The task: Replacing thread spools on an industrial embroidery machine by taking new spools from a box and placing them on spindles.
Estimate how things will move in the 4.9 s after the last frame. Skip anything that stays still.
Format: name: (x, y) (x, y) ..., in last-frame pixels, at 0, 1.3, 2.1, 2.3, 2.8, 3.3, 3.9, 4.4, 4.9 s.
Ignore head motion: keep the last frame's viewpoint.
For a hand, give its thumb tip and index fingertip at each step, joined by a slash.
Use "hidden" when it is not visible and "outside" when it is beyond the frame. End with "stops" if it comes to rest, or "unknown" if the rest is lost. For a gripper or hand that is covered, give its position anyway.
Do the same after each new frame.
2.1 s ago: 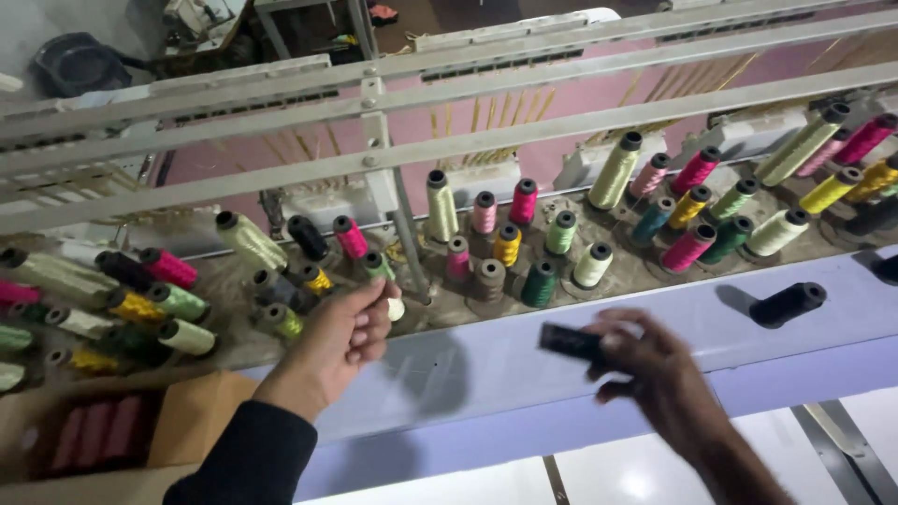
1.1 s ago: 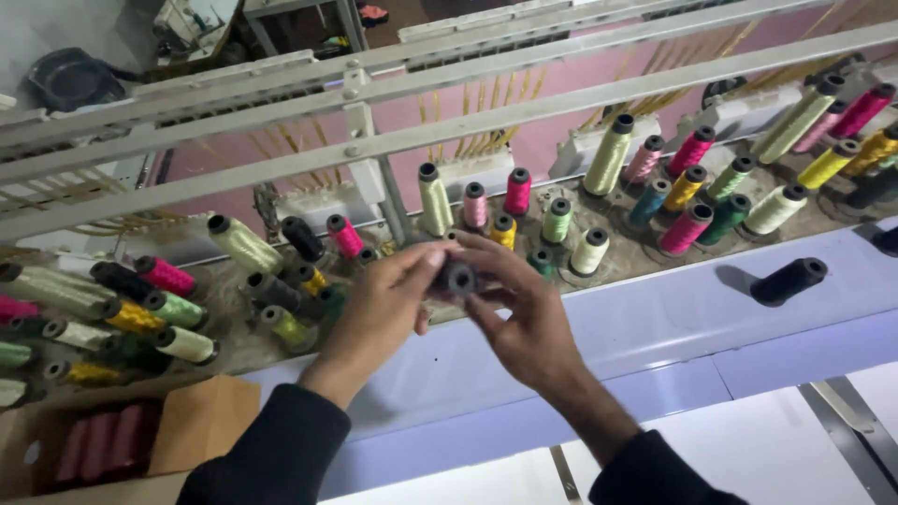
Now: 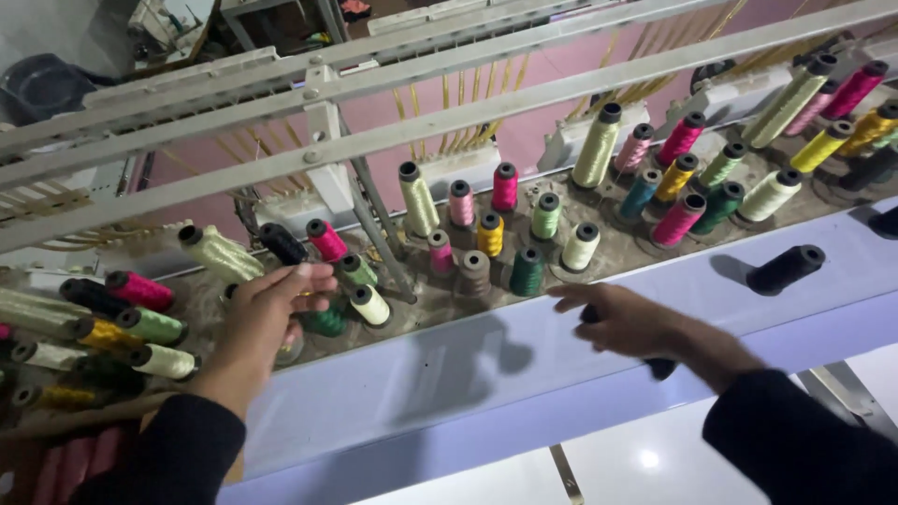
slim black thread spool: (626, 341) (695, 436) (658, 415) (610, 412) (542, 324) stops
pink thread spool: (105, 452) (105, 452) (105, 452) (105, 452) (105, 452) (105, 452) (123, 436) (106, 421) (35, 467)
left hand: (308, 266)/(329, 268) (464, 209)/(461, 205) (569, 340)/(564, 364) (537, 372)/(509, 408) (464, 389)/(442, 357) (97, 493)/(108, 481) (127, 435)/(127, 437) (33, 431)/(6, 497) (29, 433)/(86, 472)
right hand: (579, 329)/(553, 290) (619, 416)/(641, 442) (614, 371)/(613, 419) (559, 397)/(583, 420) (540, 333)/(542, 306) (440, 413)/(440, 397) (108, 479)/(132, 441) (121, 399)/(75, 408) (1, 478)/(64, 472)

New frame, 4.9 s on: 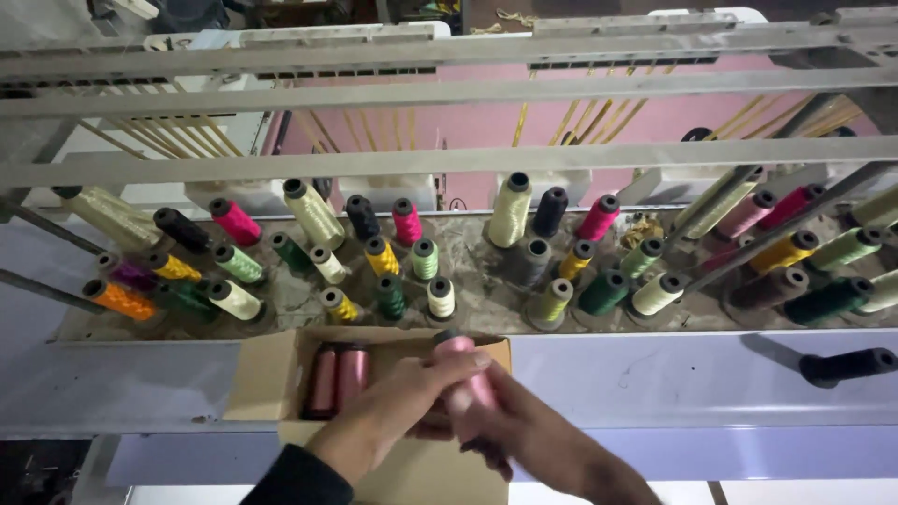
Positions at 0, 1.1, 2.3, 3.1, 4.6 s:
black thread spool: (549, 212) (544, 216) (537, 399) (596, 229) (720, 400)
pink thread spool: (469, 382) (466, 303) (554, 218) stops
left hand: (478, 348)/(480, 397) (460, 313)/(479, 287) (540, 275)/(554, 301) (497, 256)/(499, 283) (418, 352)/(415, 384)
right hand: (462, 386)/(438, 390) (556, 219)/(552, 202) (548, 373)/(561, 382) (596, 265)/(631, 210) (663, 370)/(657, 357)

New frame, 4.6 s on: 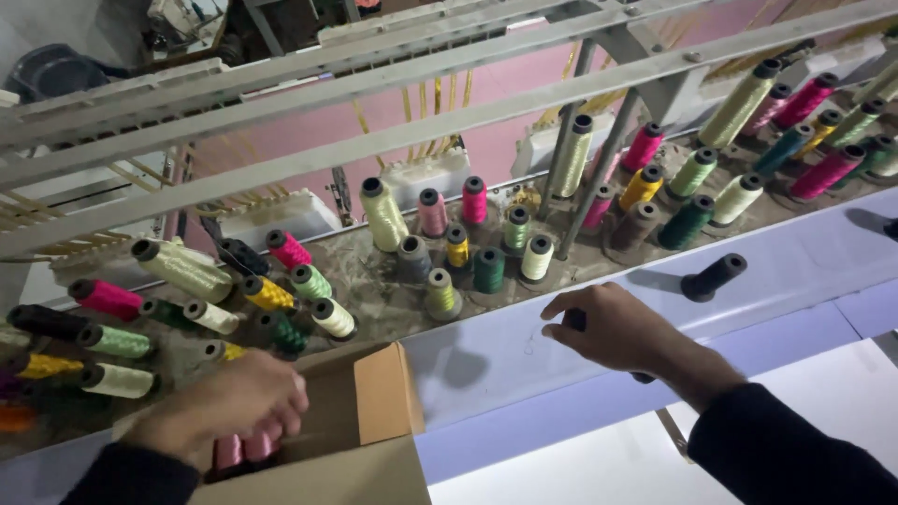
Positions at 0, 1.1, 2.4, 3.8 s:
black thread spool: (606, 344) (564, 416) (514, 321) (514, 321)
left hand: (296, 383)/(299, 416) (442, 219)/(438, 214) outside unknown
right hand: (549, 330)/(545, 319) (501, 380)/(532, 404) (663, 497)/(648, 449) outside

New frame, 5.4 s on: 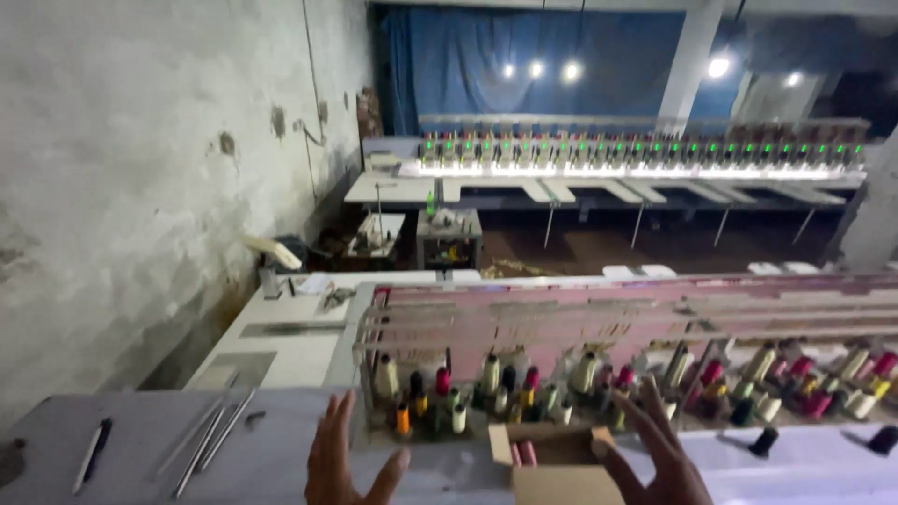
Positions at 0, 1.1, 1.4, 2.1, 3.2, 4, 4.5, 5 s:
pink thread spool: (529, 453) (529, 453) (529, 453) (546, 443) (598, 424) (623, 446) (605, 448) (470, 400)
left hand: (403, 450)/(349, 393) (410, 456)/(379, 406) outside/(434, 456) (506, 478)/(498, 451) (515, 434)/(508, 455) (576, 421)/(593, 439) (568, 422)/(556, 432) (460, 389)/(486, 405)
right hand: (598, 452)/(613, 393) (580, 433)/(588, 403) (551, 464)/(555, 448) (543, 441)/(552, 431) (620, 427)/(586, 431) (633, 425)/(614, 446) (601, 465)/(593, 458) (562, 474)/(569, 487)

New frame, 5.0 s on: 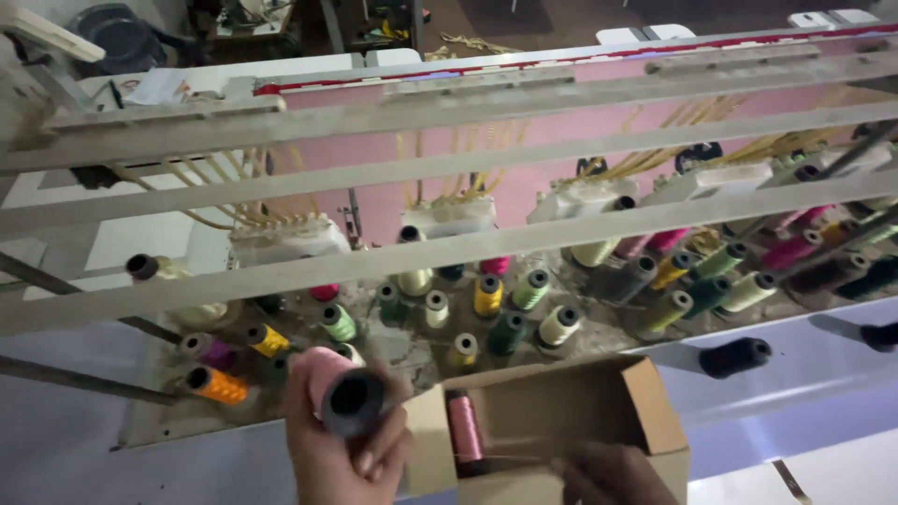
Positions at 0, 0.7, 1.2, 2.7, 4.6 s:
black thread spool: (450, 269) (464, 255) (558, 400) (436, 504) (807, 445)
pink thread spool: (337, 387) (381, 431) (451, 241) (458, 257) (458, 257)
left hand: (310, 357)/(385, 380) (405, 445)/(390, 395) (446, 233)/(443, 240) (445, 360)/(463, 381) (330, 280)/(356, 276)
right hand: (555, 461)/(568, 488) (461, 293)/(457, 271) (595, 379)/(559, 356) (481, 497)/(457, 482) (816, 398)/(741, 354)

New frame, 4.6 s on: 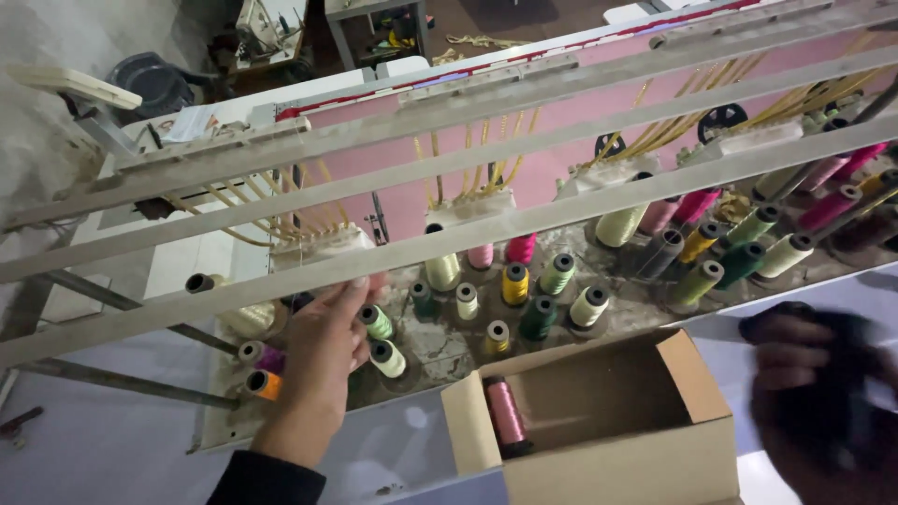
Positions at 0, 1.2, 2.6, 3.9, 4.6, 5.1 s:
black thread spool: (835, 393) outside (757, 469) (798, 316) (798, 316) hidden
pink thread spool: (505, 414) (505, 414) hidden (623, 366) (730, 356) (769, 333)
left hand: (362, 278)/(386, 273) (465, 219)/(468, 221) (569, 400)/(580, 409) (598, 326)/(605, 325) (489, 372)/(480, 372) (555, 354)/(562, 393)
right hand: (842, 348)/(765, 313) (733, 486)/(743, 476) (665, 497)/(685, 449) (635, 374)/(607, 348) (710, 346)/(683, 327) (734, 321)/(708, 315)

